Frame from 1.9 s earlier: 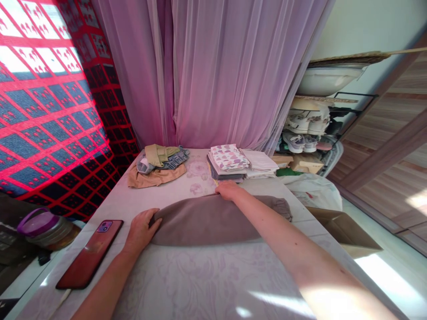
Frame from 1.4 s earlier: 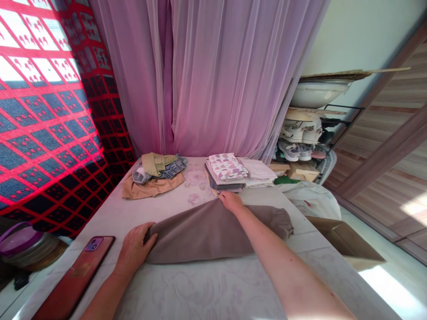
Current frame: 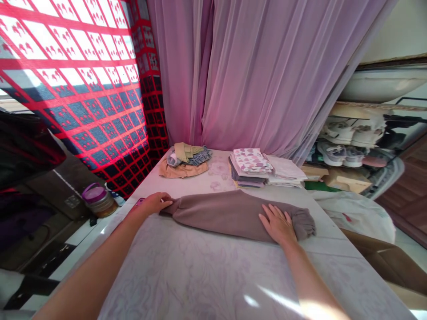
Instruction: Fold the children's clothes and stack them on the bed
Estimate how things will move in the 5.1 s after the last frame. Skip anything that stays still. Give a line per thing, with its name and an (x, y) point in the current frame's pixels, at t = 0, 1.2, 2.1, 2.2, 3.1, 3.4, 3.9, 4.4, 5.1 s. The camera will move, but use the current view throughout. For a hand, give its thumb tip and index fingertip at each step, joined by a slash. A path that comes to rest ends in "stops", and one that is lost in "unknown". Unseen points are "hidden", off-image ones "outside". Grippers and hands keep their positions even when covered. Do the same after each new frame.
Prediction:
left hand: (171, 201)/(170, 201) (170, 204)/(168, 197) (202, 221)/(202, 205) (202, 222)/(202, 205) (215, 220)/(213, 206) (213, 231)/(216, 217) (211, 230)/(211, 228) (235, 237)/(238, 226) (237, 244)/(241, 227)
right hand: (262, 215)/(262, 206) (226, 230)/(222, 232) (228, 203)/(230, 194) (232, 202)/(235, 193) (249, 209)/(246, 202) (253, 228)/(250, 221) (251, 234)/(247, 236) (306, 222)/(320, 224) (305, 219)/(323, 221)

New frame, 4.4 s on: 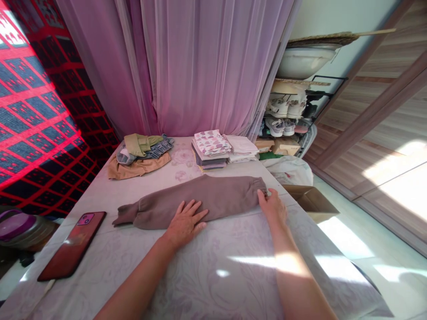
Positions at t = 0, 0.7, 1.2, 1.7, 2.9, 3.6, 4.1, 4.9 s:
left hand: (204, 223)/(206, 211) (207, 229)/(209, 212) (207, 229)/(210, 212) (207, 229)/(210, 213) (167, 225)/(169, 212) (133, 212)/(127, 211) (125, 205)/(123, 204) (121, 204)/(120, 201)
right hand: (260, 191)/(270, 189) (259, 188)/(272, 186) (258, 187)/(267, 183) (223, 194)/(222, 183) (186, 212)/(187, 199) unknown

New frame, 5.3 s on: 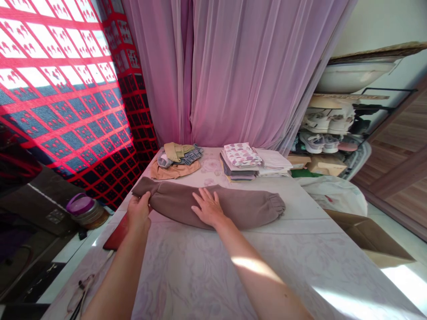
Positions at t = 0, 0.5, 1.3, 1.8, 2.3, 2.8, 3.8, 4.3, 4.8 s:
gray-brown children's pants: (215, 206) (223, 208) (239, 202) (240, 206) stops
left hand: (150, 192)/(148, 189) (183, 181)/(181, 174) (228, 222)/(219, 198) (223, 212)/(223, 205) (227, 225)/(228, 215) (214, 229)/(215, 224) (211, 219)/(218, 219) (222, 217)/(225, 208) (225, 225)/(225, 208)
right hand: (193, 208)/(194, 195) (206, 194)/(201, 190) (259, 193)/(257, 190) (269, 196)/(290, 187) (217, 197)/(211, 193) (221, 207)/(215, 203) (222, 231)/(220, 229) (217, 239)/(214, 232) (229, 224)/(222, 218)

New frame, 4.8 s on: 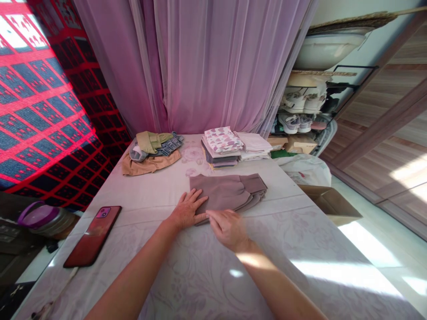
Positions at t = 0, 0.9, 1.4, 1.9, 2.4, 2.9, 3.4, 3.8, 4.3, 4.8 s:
gray-brown children's pants: (225, 194) (223, 197) (225, 195) (233, 190) (221, 156) (201, 163) (169, 163) (192, 180) (214, 197) (206, 207)
left hand: (209, 217)/(208, 198) (199, 192)/(193, 182) (204, 195)/(203, 199) (210, 191)/(220, 195) (162, 200)/(171, 193) (156, 198)/(168, 191) (146, 198)/(159, 188) (149, 199)/(169, 191) (153, 200)/(166, 192) (182, 211)/(181, 199)
right hand: (212, 216)/(204, 211) (214, 198)/(215, 187) (213, 194)/(211, 187) (219, 188)/(217, 187) (236, 141)/(235, 138) (208, 149)/(205, 144) (170, 148)/(168, 144) unknown

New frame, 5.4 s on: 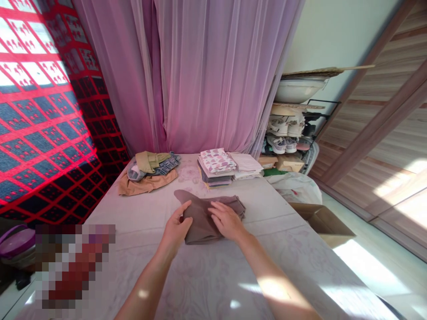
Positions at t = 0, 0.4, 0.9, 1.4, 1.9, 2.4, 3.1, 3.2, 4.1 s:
gray-brown children's pants: (208, 218) (224, 208) (230, 205) (232, 213) (231, 210) (231, 209) (258, 177) (259, 163) (241, 152)
left hand: (194, 218)/(190, 201) (227, 204)/(229, 192) (230, 205)/(237, 204) (236, 204)/(232, 193) (221, 199)/(216, 190) (226, 203)/(226, 205) (203, 209)/(203, 201) (195, 211)/(195, 205) (194, 214)/(195, 207)
right hand: (213, 215)/(207, 209) (235, 194)/(228, 194) (237, 202)/(237, 197) (237, 203)/(235, 200) (235, 205)/(237, 210) (241, 207)/(240, 209) (268, 176)/(265, 172) (271, 164)/(268, 163) (242, 165)/(237, 157)

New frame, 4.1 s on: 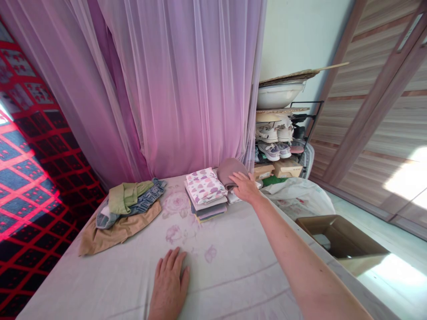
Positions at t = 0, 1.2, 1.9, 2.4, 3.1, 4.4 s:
light green shorts: (127, 196) (127, 196) (127, 196) (127, 196) (127, 196) (155, 262)
left hand: (184, 268)/(185, 255) (184, 268)/(185, 255) (183, 267)/(186, 254) (180, 266)/(182, 249) (132, 219)/(131, 211) (118, 304)/(124, 296)
right hand: (236, 187)/(228, 177) (229, 180)/(231, 174) (230, 226)/(224, 220) (211, 234)/(208, 234) (210, 233)/(206, 235) (170, 260)/(168, 253)

